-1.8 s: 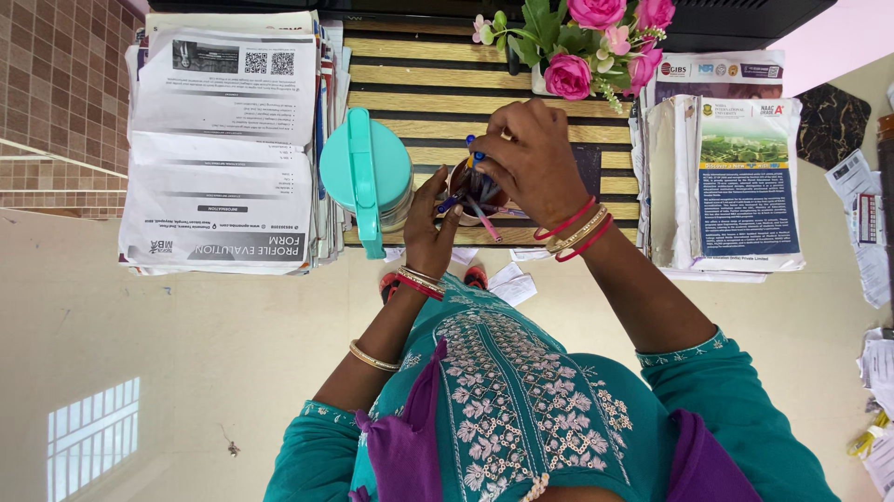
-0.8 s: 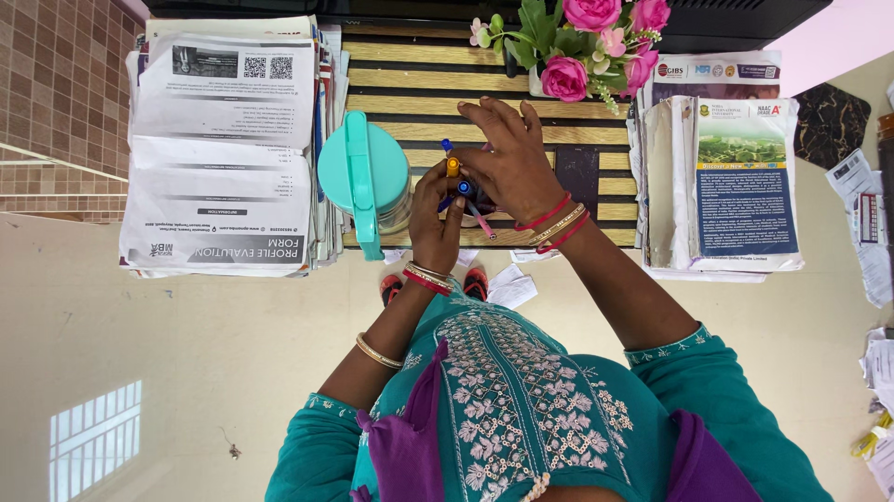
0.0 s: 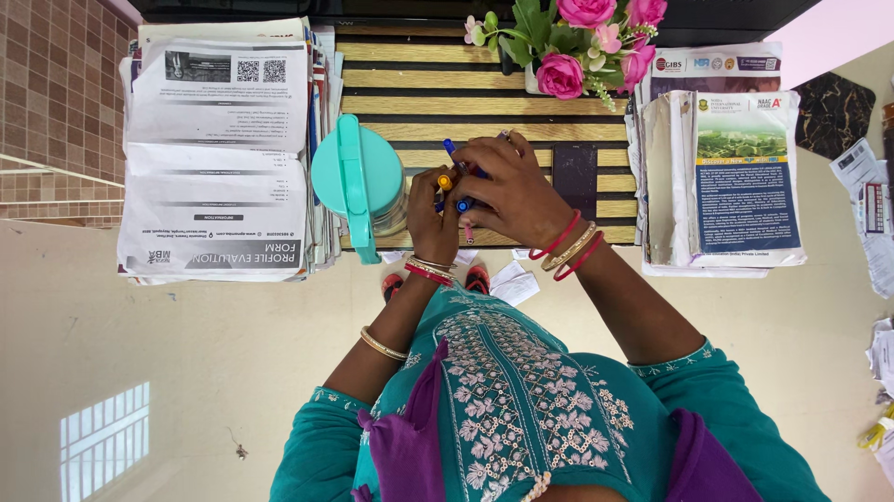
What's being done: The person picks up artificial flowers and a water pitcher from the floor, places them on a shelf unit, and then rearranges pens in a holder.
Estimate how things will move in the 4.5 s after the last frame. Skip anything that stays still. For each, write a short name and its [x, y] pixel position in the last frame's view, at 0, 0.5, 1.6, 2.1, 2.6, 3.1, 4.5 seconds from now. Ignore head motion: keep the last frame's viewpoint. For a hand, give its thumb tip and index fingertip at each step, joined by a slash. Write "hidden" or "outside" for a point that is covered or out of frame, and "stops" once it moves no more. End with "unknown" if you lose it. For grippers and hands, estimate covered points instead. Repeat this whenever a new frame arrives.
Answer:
blue-capped clear pen: [464, 205] [474, 153] [437, 168] [445, 170] [441, 170] [445, 176] [447, 165]
blue-capped clear pen: [451, 149] [451, 149] [454, 158] [464, 149] [458, 142] [480, 132] [453, 155]
left hand: [454, 189]/[447, 172] [452, 190]/[450, 170] [451, 191]/[427, 155] [461, 197]/[435, 160] [459, 195]/[440, 163] [460, 193]/[444, 162] [466, 203]/[442, 169]
right hand: [462, 226]/[460, 201] [475, 157]/[487, 136] [466, 161]/[447, 148] [491, 153]/[482, 137] [458, 154]/[453, 133] [481, 114]/[483, 101] [472, 130]/[483, 120]

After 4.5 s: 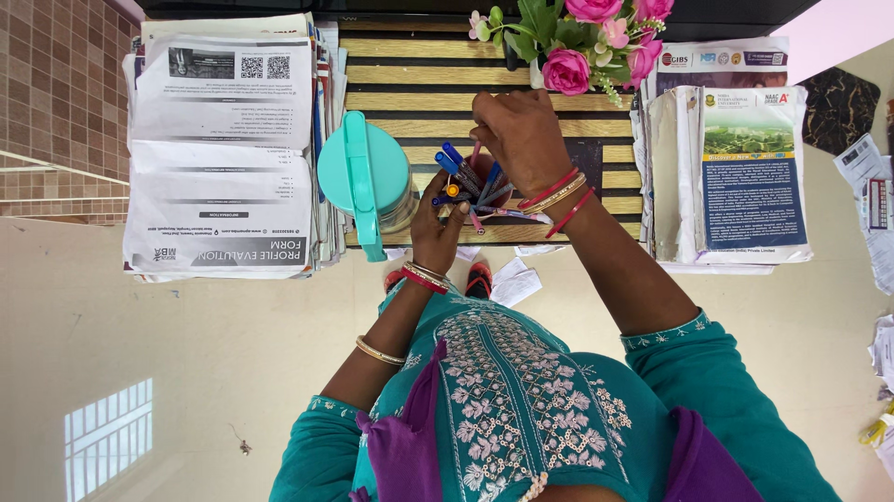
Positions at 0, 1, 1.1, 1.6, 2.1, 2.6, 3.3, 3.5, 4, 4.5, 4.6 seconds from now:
blue-capped clear pen: [461, 162] [461, 162] [450, 148] [489, 140] [489, 140] [463, 152] [471, 156] stops
slim mauve pen: [475, 155] [463, 144] [461, 143] [461, 143] [501, 146] [495, 153] [487, 163] [485, 165] [485, 167] [482, 151] [480, 148]
left hand: [469, 203]/[445, 169] [470, 207]/[448, 175] [469, 208]/[450, 178] [470, 206]/[450, 180] [461, 198]/[445, 169] [462, 197]/[447, 165] [463, 188]/[450, 165] [465, 179]/[452, 166] [469, 177]/[457, 163] [471, 184]/[453, 158] [474, 191]/[452, 158]
right hand: [474, 130]/[486, 120] [453, 201]/[446, 179] [457, 209]/[446, 188] [448, 187]/[436, 174] [495, 120]/[491, 104] [468, 158]/[455, 136] [472, 153]/[472, 137] [483, 146]/[476, 133] [478, 142]/[476, 133] [486, 140]/[476, 108] [501, 144]/[497, 117]

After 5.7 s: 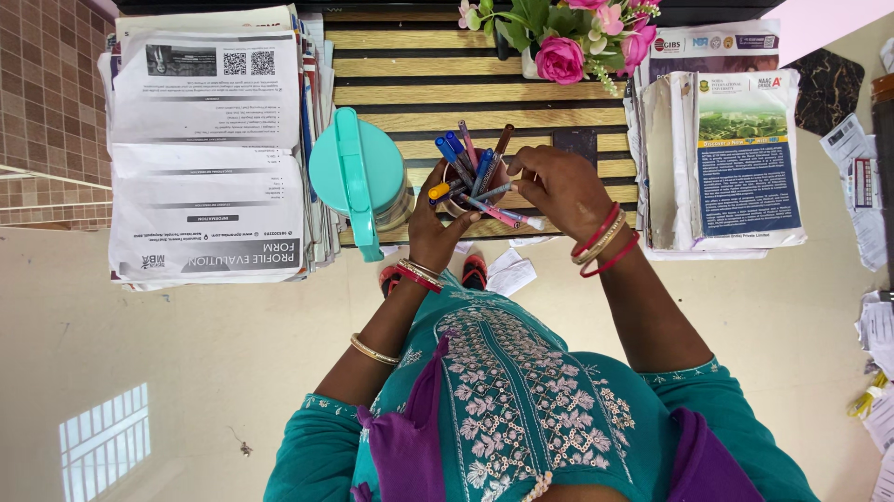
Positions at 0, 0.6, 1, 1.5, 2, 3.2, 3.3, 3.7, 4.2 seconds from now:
pink-capped pen: [494, 213] [497, 212] [503, 187] [479, 190] hidden [443, 218] stops
left hand: [484, 216]/[439, 162] [486, 218]/[441, 164] [483, 218]/[440, 166] [461, 204]/[444, 168] [458, 201]/[447, 177] [481, 223]/[454, 172] [484, 223]/[445, 166] stops
right hand: [516, 185]/[515, 170] [510, 229]/[509, 190] [529, 177]/[534, 165] [489, 184]/[474, 160] [450, 215]/[430, 186] [534, 215]/[537, 190] [535, 207]/[536, 191] [533, 201]/[536, 191] [525, 172]/[518, 160]

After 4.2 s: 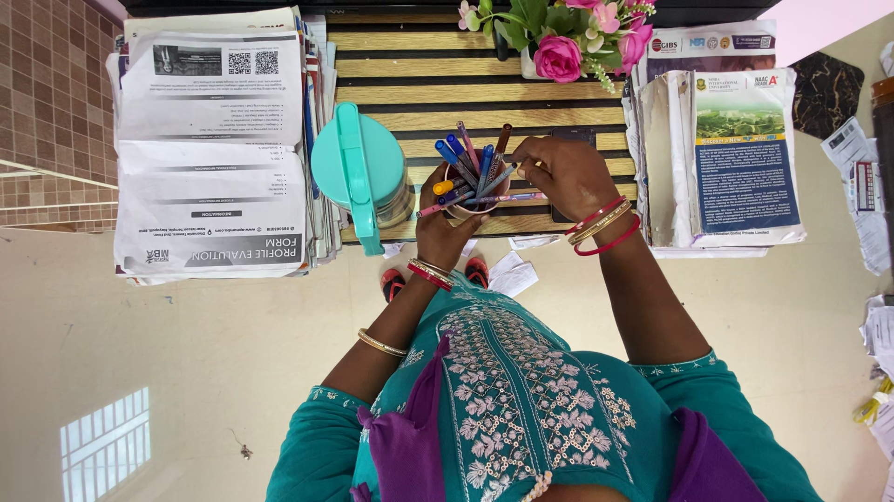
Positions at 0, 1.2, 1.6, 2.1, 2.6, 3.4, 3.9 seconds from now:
blue-capped dark pen: [486, 165] [490, 174] [502, 155] [500, 148] [488, 155] [480, 154] [480, 154]
right hand: [522, 167]/[515, 156] [492, 170]/[493, 160] [518, 152]/[520, 134] [520, 140]/[522, 123] [488, 141]/[490, 134] [534, 124]/[529, 103] [504, 215]/[506, 198]

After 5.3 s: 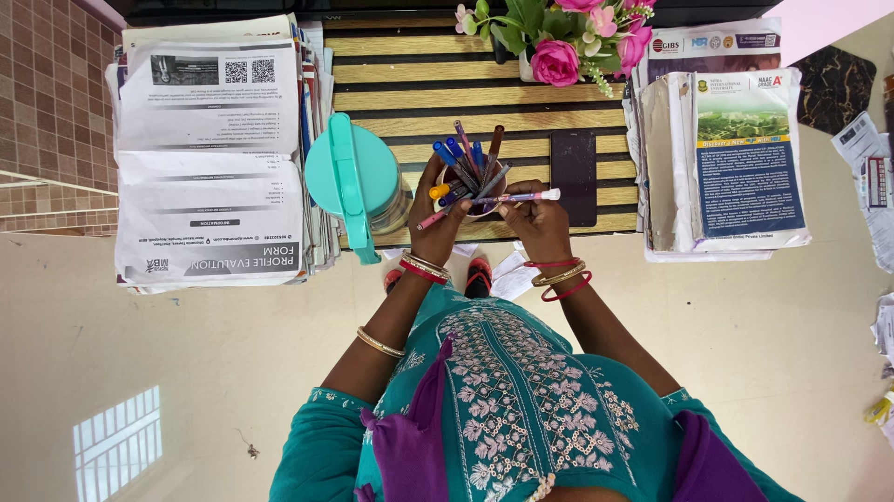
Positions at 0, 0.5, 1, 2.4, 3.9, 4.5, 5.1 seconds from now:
left hand: [471, 200]/[436, 155] [481, 224]/[439, 164] [488, 218]/[445, 167] [488, 219]/[440, 164] [488, 220]/[431, 159] [466, 201]/[442, 163] [466, 205]/[436, 163]
right hand: [500, 205]/[508, 193] [527, 203]/[528, 189] [527, 165]/[517, 147] [485, 145]/[489, 106] [518, 150]/[501, 123] [456, 167]/[442, 146] [445, 172]/[444, 150]

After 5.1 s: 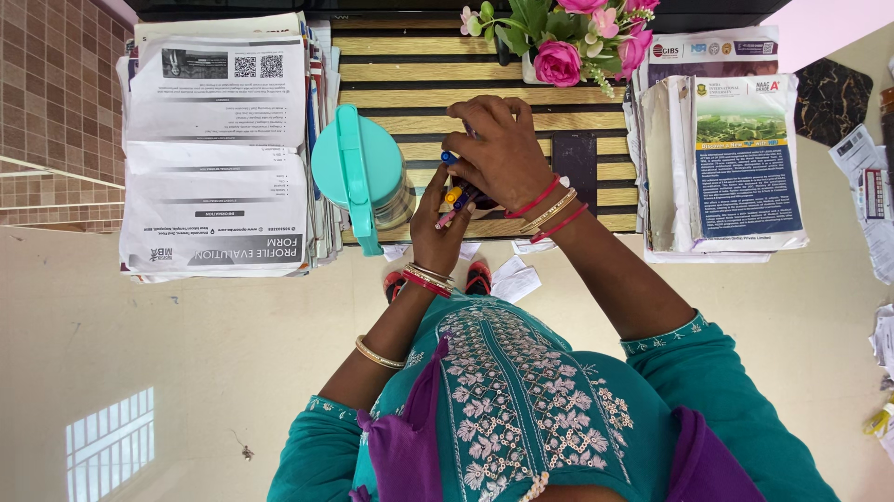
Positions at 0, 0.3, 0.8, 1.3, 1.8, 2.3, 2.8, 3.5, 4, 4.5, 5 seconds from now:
blue-capped clear pen: [448, 158] [460, 142] [443, 147] [448, 162] [454, 164] [454, 164] [454, 164] [454, 164] [454, 164] [454, 164] [456, 141]
slim mauve pen: hidden hidden hidden hidden hidden [474, 151] [488, 146] [493, 134] stops
brown pen: hidden hidden hidden hidden hidden hidden hidden [507, 170] [513, 174] [533, 158] hidden
left hand: [471, 205]/[443, 163] [471, 207]/[447, 161] [471, 205]/[444, 163] [471, 206]/[439, 163] [479, 214]/[439, 165] [478, 218]/[440, 166] [481, 221]/[445, 167] [483, 221]/[444, 171] [486, 223]/[446, 171] [484, 222]/[448, 174] [470, 201]/[443, 163]
right hand: [452, 172]/[453, 150] [461, 155]/[468, 134] [441, 155]/[449, 139] [459, 160]/[454, 139] [470, 150]/[460, 136] [489, 142]/[482, 123] [486, 137]/[488, 116] [516, 150]/[521, 142] [525, 156]/[530, 139] [453, 203]/[448, 188] [463, 174]/[455, 147]

